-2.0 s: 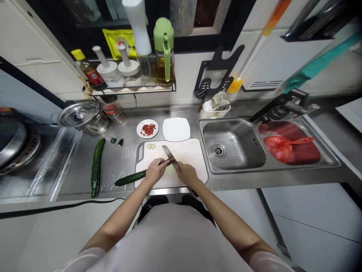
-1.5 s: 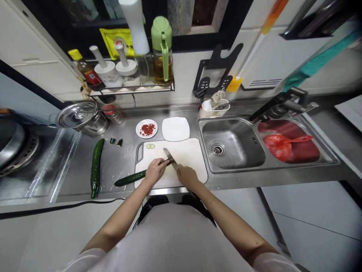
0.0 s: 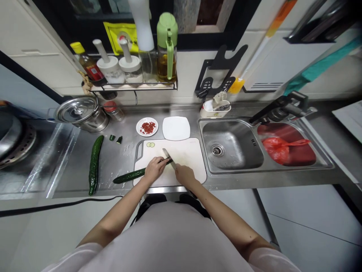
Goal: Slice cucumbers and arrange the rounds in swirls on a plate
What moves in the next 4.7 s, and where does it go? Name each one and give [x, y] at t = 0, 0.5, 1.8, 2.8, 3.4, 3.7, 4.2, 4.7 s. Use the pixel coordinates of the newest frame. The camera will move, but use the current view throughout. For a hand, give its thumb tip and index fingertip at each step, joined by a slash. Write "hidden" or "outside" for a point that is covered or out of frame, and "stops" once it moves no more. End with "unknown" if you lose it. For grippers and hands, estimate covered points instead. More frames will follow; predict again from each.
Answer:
kitchen knife: [173, 164] [172, 162] [187, 160] [185, 157] [181, 159] [176, 162] stops
cucumber slice: hidden hidden [163, 149] [155, 145] stops
left hand: [165, 163]/[170, 159] [166, 163]/[170, 158] [162, 149]/[163, 149] [153, 147]/[153, 146] [163, 157]/[164, 155] [167, 162]/[169, 160] stops
right hand: [177, 169]/[176, 168] [176, 167]/[176, 167] [192, 163]/[187, 156] [189, 159]/[187, 156] [183, 163]/[182, 163] [179, 164]/[178, 165] stops

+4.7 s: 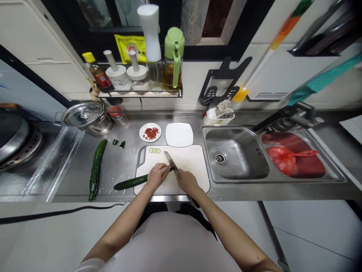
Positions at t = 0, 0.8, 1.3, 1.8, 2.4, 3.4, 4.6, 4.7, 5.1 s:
kitchen knife: [176, 170] [175, 170] [175, 171] [175, 173] [176, 173] [190, 172] [191, 168] stops
cucumber slice: hidden hidden hidden hidden hidden [173, 166] [160, 151] stops
left hand: [169, 169]/[171, 167] [169, 169]/[171, 167] [169, 169]/[171, 167] [168, 169]/[171, 167] [169, 169]/[171, 167] [174, 167]/[174, 165] [158, 153]/[158, 151] stops
right hand: [179, 174]/[179, 174] [179, 176]/[178, 175] [179, 178]/[178, 177] [179, 178]/[178, 177] [180, 176]/[178, 176] [190, 174]/[185, 166] [194, 172]/[191, 166] stops

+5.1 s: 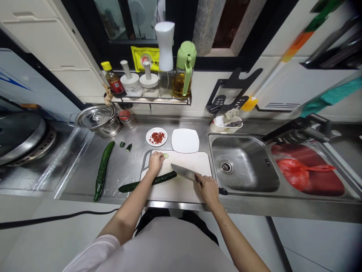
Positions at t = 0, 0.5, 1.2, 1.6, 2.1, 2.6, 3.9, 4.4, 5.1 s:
kitchen knife: [195, 177] [192, 173] [182, 177] [181, 177] [180, 177] [181, 180] [179, 179] stops
left hand: [164, 157]/[164, 157] [168, 168]/[168, 167] [173, 176]/[176, 174] stops
right hand: [199, 181]/[196, 175] [192, 176]/[193, 178] [185, 180]/[184, 180] [184, 180]/[183, 180] [183, 181]/[183, 181] [185, 184]/[184, 184] stops

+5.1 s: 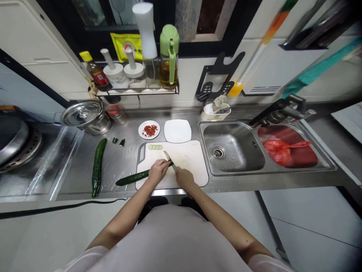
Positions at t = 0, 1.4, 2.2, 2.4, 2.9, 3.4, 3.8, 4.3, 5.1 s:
kitchen knife: [174, 166] [189, 169] [192, 167] [191, 163] [186, 163] [178, 165] stops
cucumber slice: hidden [167, 156] [163, 146] stops
left hand: [168, 165]/[171, 163] [166, 156]/[167, 156] [161, 147]/[161, 147] [161, 148]/[162, 147] [164, 153]/[165, 152] [169, 164]/[170, 163] stops
right hand: [178, 172]/[178, 171] [192, 172]/[187, 164] [195, 170]/[192, 163] [195, 166]/[192, 162] [187, 165]/[187, 167] [180, 168]/[179, 168] stops

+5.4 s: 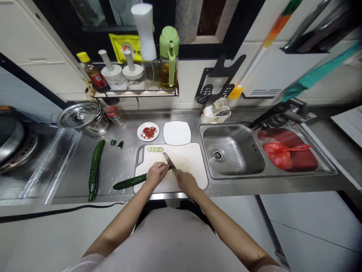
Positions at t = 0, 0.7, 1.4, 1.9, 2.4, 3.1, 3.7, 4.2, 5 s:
kitchen knife: [175, 171] [174, 170] [174, 172] [173, 172] [173, 171] [177, 172] [188, 170] stops
cucumber slice: hidden hidden hidden hidden hidden hidden [173, 165] [172, 165] [163, 150]
left hand: [168, 168]/[169, 167] [168, 168]/[169, 167] [168, 168]/[170, 167] [168, 168]/[170, 167] [168, 168]/[169, 166] [167, 167]/[168, 166] [169, 160]/[170, 157] [172, 164]/[171, 164] [162, 150]/[163, 149]
right hand: [179, 175]/[178, 174] [178, 176]/[177, 175] [179, 177]/[177, 176] [178, 177]/[177, 176] [177, 177]/[176, 175] [181, 176]/[179, 176] [190, 172]/[184, 165] [191, 175]/[185, 168] [192, 174]/[188, 168]

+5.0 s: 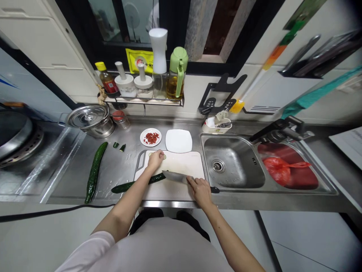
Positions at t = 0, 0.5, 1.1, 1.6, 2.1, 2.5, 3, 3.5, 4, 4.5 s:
kitchen knife: [187, 180] [188, 179] [189, 174] [184, 175] [184, 175] [176, 178] [174, 175] stops
left hand: [163, 156]/[164, 155] [163, 155]/[163, 156] [150, 155]/[150, 155] [153, 171]/[155, 171] [162, 175]/[164, 173] [166, 176]/[169, 173] stops
right hand: [191, 183]/[187, 177] [191, 182]/[187, 176] [192, 178]/[189, 173] [188, 179]/[185, 174] [185, 179]/[184, 179] [179, 181]/[178, 180] [178, 181]/[176, 180] stops

